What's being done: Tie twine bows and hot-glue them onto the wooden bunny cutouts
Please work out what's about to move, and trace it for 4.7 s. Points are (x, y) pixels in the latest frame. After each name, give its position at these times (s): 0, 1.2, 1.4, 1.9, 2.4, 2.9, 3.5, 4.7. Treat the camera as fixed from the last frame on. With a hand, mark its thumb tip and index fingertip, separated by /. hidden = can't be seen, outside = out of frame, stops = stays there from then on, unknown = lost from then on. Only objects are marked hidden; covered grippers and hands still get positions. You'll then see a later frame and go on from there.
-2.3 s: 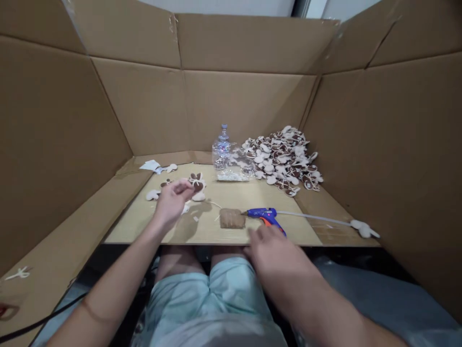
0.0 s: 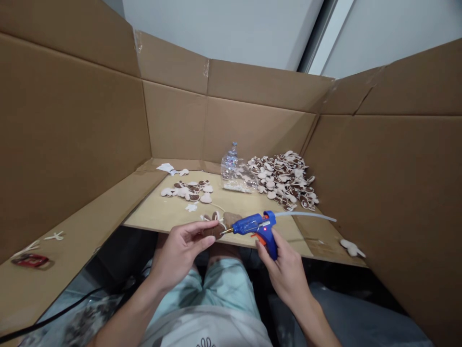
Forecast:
brown and white bunny cutout with bow: (213, 226) (181, 207) (180, 206) (194, 215) (209, 224) (211, 227) (216, 234) (220, 234)
small white label: hidden (198, 217) (198, 217) (209, 239) (219, 239) (221, 239) (222, 246) (222, 244)
left hand: (216, 237)/(219, 222) (185, 212)/(184, 200) (183, 212)/(183, 200) (194, 223)/(200, 213) (210, 239)/(219, 230) (214, 246)/(222, 236) (217, 247)/(221, 242) (220, 243)/(223, 238)
right hand: (259, 242)/(260, 229) (236, 235)/(238, 225) (197, 244)/(200, 222) (210, 239)/(212, 235) (227, 250)/(221, 245) (227, 246)/(224, 246) (225, 259)/(233, 234) (254, 239)/(247, 238)

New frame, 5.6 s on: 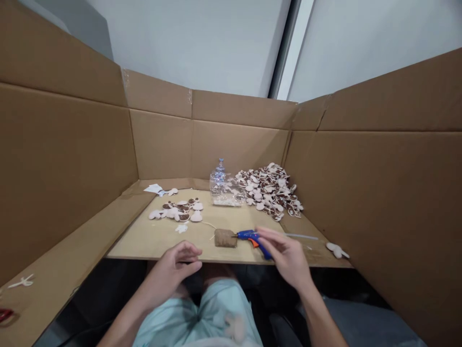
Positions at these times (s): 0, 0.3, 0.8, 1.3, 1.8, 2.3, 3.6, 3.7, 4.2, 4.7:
blue hot glue gun: (252, 237) (252, 237) (252, 237) (252, 237) (252, 237) (252, 237) (256, 235) (257, 230) (256, 221) (248, 231)
brown and white bunny cutout with bow: (235, 328) (233, 289) (239, 328) (259, 161) hidden hidden hidden hidden hidden hidden
brown and white bunny cutout with bow: hidden hidden hidden hidden hidden hidden (176, 208) (176, 208) (192, 218) (202, 231)
left hand: (204, 263)/(201, 259) (222, 300)/(221, 293) (204, 302)/(201, 293) (223, 293)/(225, 275) (228, 307)/(233, 296) (220, 320)/(223, 318) (188, 209)/(186, 204) (186, 208)/(184, 204) (189, 222)/(188, 218) (202, 239)/(198, 243)
right hand: (256, 246)/(252, 243) (238, 289)/(233, 285) (243, 308)/(240, 310) (242, 271)/(236, 266) (234, 295)/(230, 300) (231, 301)/(226, 304) (264, 243)/(262, 243) (264, 240)/(263, 240) (255, 236)/(259, 224) (245, 248)/(249, 238)

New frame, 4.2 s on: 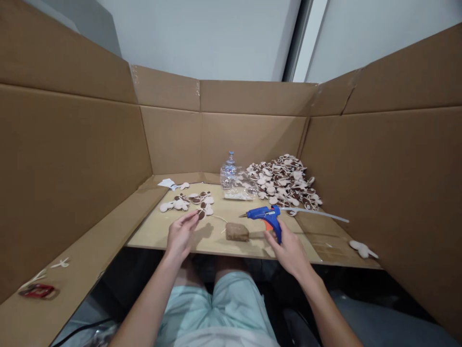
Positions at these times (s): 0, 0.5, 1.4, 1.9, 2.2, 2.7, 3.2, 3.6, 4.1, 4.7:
blue hot glue gun: (268, 216) (259, 226) (258, 231) (262, 231) (262, 231) (269, 223) (266, 234) stops
brown and white bunny cutout with bow: (201, 212) (211, 225) (216, 231) (215, 230) (215, 230) (204, 224) (180, 212) (173, 213) (168, 212) (183, 218)
small white label: hidden hidden hidden hidden hidden hidden hidden hidden (192, 222) (207, 226)
left hand: (199, 215)/(198, 212) (212, 233)/(207, 237) (216, 245)/(217, 234) (215, 246)/(216, 234) (215, 246)/(215, 233) (206, 235)/(204, 222) (184, 222)/(179, 211) (175, 221)/(174, 211) (169, 219)/(169, 210) (184, 229)/(187, 218)
right hand: (267, 231)/(271, 219) (256, 244)/(261, 233) (259, 249)/(263, 235) (263, 250)/(265, 233) (265, 249)/(267, 231) (270, 236)/(272, 232) (259, 238)/(264, 232) (191, 228)/(192, 223) (189, 221)/(190, 221) (208, 225)/(212, 222)

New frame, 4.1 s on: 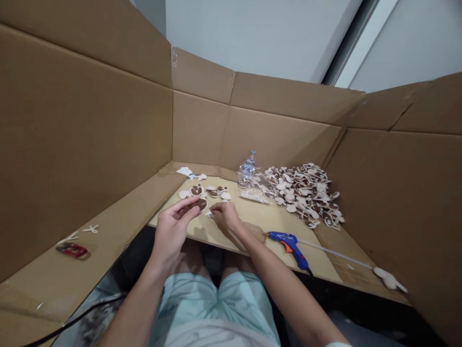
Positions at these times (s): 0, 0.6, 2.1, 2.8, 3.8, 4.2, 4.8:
brown and white bunny cutout with bow: (199, 199) (219, 208) (238, 223) (241, 225) (251, 234) stops
small white label: (210, 212) (238, 220) (243, 235) (244, 237) (251, 247) (251, 247) hidden
left hand: (201, 206)/(199, 197) (219, 219)/(223, 209) (239, 239)/(244, 233) (240, 237)/(240, 235) (244, 242)/(253, 241) (249, 249)/(252, 244) (248, 248)/(247, 244)
right hand: (208, 210)/(209, 211) (240, 219)/(243, 217) (246, 239)/(252, 241) (259, 238)/(258, 221) (254, 246)/(257, 225) stops

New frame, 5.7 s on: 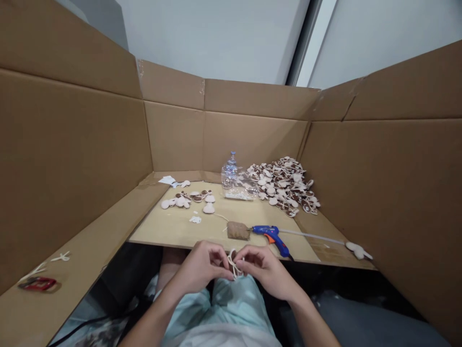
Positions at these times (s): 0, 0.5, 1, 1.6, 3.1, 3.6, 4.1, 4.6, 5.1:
blue hot glue gun: (269, 233) (269, 233) (270, 231) (272, 217) (266, 227) (266, 227) (268, 225) (271, 228) (266, 235)
brown and white bunny cutout with bow: (235, 263) (299, 203) hidden hidden hidden hidden hidden hidden hidden
brown and white bunny cutout with bow: hidden hidden (184, 199) (200, 220) (224, 226) (224, 227) (223, 228) (202, 213) (188, 212)
left hand: (237, 280)/(233, 273) (189, 198)/(190, 204) (188, 197)/(186, 195) (209, 222)/(201, 223) (226, 240)/(225, 231) (225, 239)/(226, 232) (223, 239)/(222, 231) (204, 223)/(200, 214) (189, 219)/(187, 212)
right hand: (237, 262)/(235, 265) (277, 220)/(282, 200) (278, 241)/(277, 241) (278, 231)/(277, 219) (266, 245)/(269, 230) (268, 245)/(270, 229) (270, 242)/(272, 226) (272, 236)/(274, 232) (213, 236)/(210, 229)

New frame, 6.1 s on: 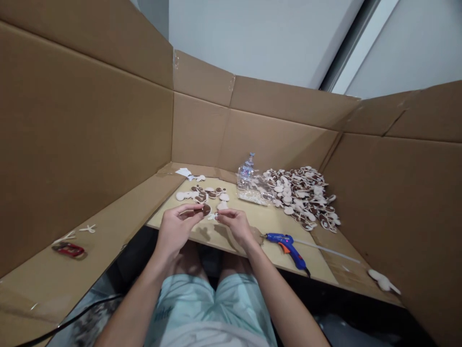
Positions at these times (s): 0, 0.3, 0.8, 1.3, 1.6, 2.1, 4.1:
brown and white bunny cutout with bow: (204, 205) (213, 210) (224, 214) (229, 218) (230, 222) (234, 230) hidden
small white label: (217, 214) (225, 222) (235, 230) (234, 231) (235, 234) (238, 245) hidden
left hand: (206, 213)/(205, 208) (213, 218)/(213, 213) (223, 230)/(228, 220) (228, 234)/(232, 226) (232, 236)/(234, 231) (236, 246)/(234, 248) (226, 202)/(224, 197)
right hand: (215, 215)/(216, 214) (228, 220)/(225, 217) (240, 238)/(239, 231) (239, 238)/(243, 233) (240, 237)/(247, 228) (240, 247)/(248, 234) (296, 251)/(291, 246)

